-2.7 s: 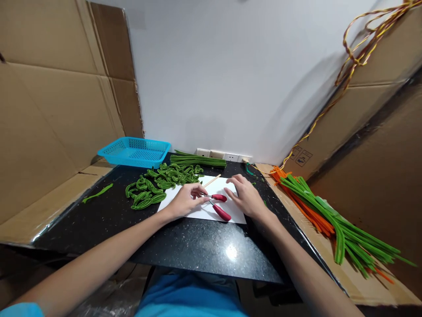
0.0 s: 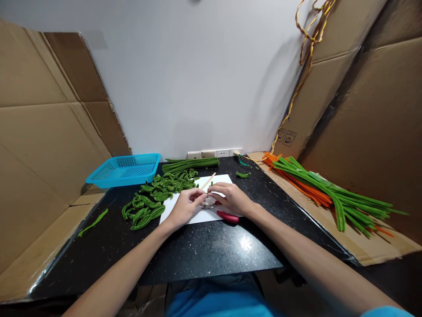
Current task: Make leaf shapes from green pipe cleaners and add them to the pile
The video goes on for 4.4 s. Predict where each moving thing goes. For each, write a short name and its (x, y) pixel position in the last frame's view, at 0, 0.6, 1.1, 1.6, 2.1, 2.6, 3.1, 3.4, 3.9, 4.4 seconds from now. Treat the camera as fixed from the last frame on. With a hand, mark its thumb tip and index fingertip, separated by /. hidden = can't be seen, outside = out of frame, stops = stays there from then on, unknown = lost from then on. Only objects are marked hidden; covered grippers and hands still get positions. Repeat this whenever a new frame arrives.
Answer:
long green pipe cleaner: hidden hidden hidden hidden hidden hidden (193, 159) (190, 151) (184, 185) (196, 177)
left hand: (211, 196)/(209, 199) (207, 194)/(209, 188) (206, 194)/(206, 190) (206, 194)/(205, 189) (201, 190)/(202, 187) (204, 204)/(211, 202) (204, 206)/(210, 206) (198, 199)/(205, 197) (184, 178)/(189, 174) (174, 172)/(179, 176)
right hand: (210, 194)/(206, 194) (209, 199)/(204, 201) (209, 197)/(201, 192) (208, 196)/(204, 194) (217, 185)/(214, 183) (220, 163)/(218, 161) (215, 157)/(213, 159) (214, 146)/(212, 147) (215, 174)/(216, 177) (224, 174)/(222, 174)

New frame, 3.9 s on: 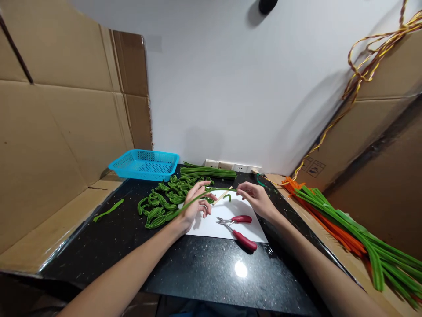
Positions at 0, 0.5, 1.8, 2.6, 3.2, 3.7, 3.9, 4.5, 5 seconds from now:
long green pipe cleaner: (204, 193) (217, 187) (223, 212) (220, 212) (223, 208) (224, 209) (224, 209) (224, 206) (228, 200)
left hand: (208, 186)/(211, 183) (200, 178)/(201, 183) (228, 201)/(222, 211) (227, 203)/(219, 213) (228, 205)/(218, 215) (229, 205)/(219, 216) (228, 205)/(220, 217) (227, 205)/(219, 217) (224, 206)/(214, 216)
right hand: (237, 189)/(237, 192) (245, 190)/(242, 190) (236, 197)/(232, 196) (235, 198)/(231, 196) (235, 199)/(230, 198) (234, 201)/(229, 200) (234, 200)/(230, 201) (237, 194)/(235, 195) (245, 188)/(244, 189)

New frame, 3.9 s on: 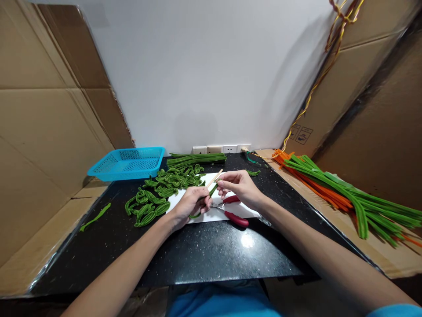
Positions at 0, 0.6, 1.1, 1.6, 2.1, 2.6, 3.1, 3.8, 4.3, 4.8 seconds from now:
long green pipe cleaner: (210, 194) (211, 190) (214, 184) (211, 188) (213, 185) (214, 184) (215, 184) (217, 179) (214, 179) (211, 182)
left hand: (213, 189)/(207, 202) (213, 190)/(207, 203) (211, 191)/(202, 202) (209, 197)/(209, 190) (204, 196)/(199, 197) (203, 196)/(199, 199) (206, 198)/(199, 201) (206, 189)/(203, 194) (203, 182)/(201, 192) (203, 179)/(200, 186)
right hand: (218, 183)/(215, 184) (221, 176)/(221, 177) (229, 169)/(230, 170) (226, 173)/(227, 175) (226, 172)/(228, 174) (228, 172)/(231, 173) (229, 171)/(232, 173) (235, 166)/(237, 167) (227, 171)/(231, 178) (220, 182)/(224, 188)

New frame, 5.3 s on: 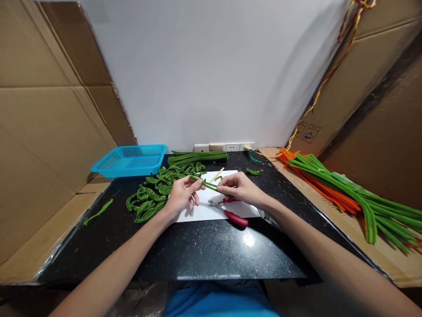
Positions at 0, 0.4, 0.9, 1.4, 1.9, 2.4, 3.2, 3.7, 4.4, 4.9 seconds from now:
long green pipe cleaner: (210, 185) (210, 188) (210, 188) (212, 187) (216, 198) (216, 204) (218, 185) (217, 178) (216, 179) (216, 181)
left hand: (205, 180)/(202, 183) (206, 180)/(200, 187) (205, 179)/(201, 186) (204, 179)/(201, 186) (212, 187)/(207, 195) (213, 190)/(208, 194) (219, 200)/(217, 202) (209, 184)/(208, 192) (203, 184)/(204, 194) (203, 186)/(202, 198)
right hand: (215, 188)/(219, 193) (214, 193)/(220, 201) (214, 193)/(220, 202) (214, 189)/(214, 193) (212, 193)/(211, 193) (212, 195)/(209, 189) (217, 182)/(220, 165) (223, 174)/(223, 166) (232, 175)/(233, 183) (234, 178)/(233, 184)

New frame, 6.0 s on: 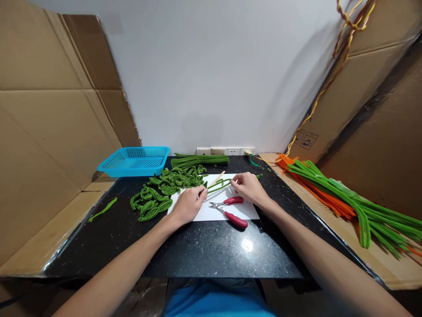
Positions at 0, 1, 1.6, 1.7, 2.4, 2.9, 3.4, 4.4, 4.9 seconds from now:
long green pipe cleaner: (217, 187) (216, 184) (216, 182) (216, 182) (216, 182) (215, 181) (212, 185) (214, 199) (209, 200)
left hand: (207, 190)/(203, 201) (207, 188)/(202, 199) (205, 183)/(202, 195) (205, 183)/(202, 195) (204, 182)/(201, 194) (209, 184)/(201, 184) (209, 185)/(206, 178) (210, 184)/(206, 183) (207, 183)/(210, 181)
right hand: (234, 182)/(233, 187) (231, 181)/(228, 180) (230, 180)/(230, 183) (230, 179)/(236, 188) (229, 181)/(234, 191) (223, 182)/(235, 193) (218, 189)/(215, 189) (216, 186)/(213, 177) (215, 191)/(209, 177)

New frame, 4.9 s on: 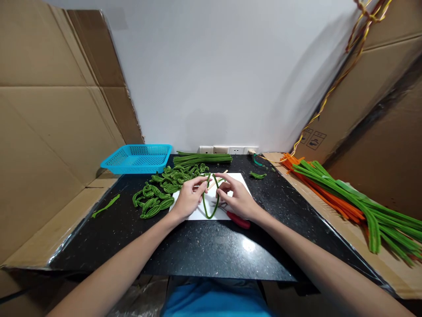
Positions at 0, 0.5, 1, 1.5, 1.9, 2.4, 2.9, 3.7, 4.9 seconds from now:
long green pipe cleaner: (211, 199) (211, 200) (206, 204) (217, 179) (214, 181) (213, 186) stops
left hand: (209, 182)/(212, 180) (212, 183)/(213, 182) (217, 189)/(216, 198) (210, 180)/(212, 185) (209, 179)/(210, 185) (213, 184)/(209, 193) (212, 183)/(211, 182) (213, 186)/(212, 189) (218, 189)/(213, 192)
right hand: (217, 191)/(212, 176) (214, 189)/(211, 177) (215, 188)/(214, 188) (232, 171)/(232, 173) (220, 186)/(220, 178) (219, 191)/(214, 188) (218, 186)/(217, 188) (216, 188)/(214, 190) (213, 187)/(217, 198)

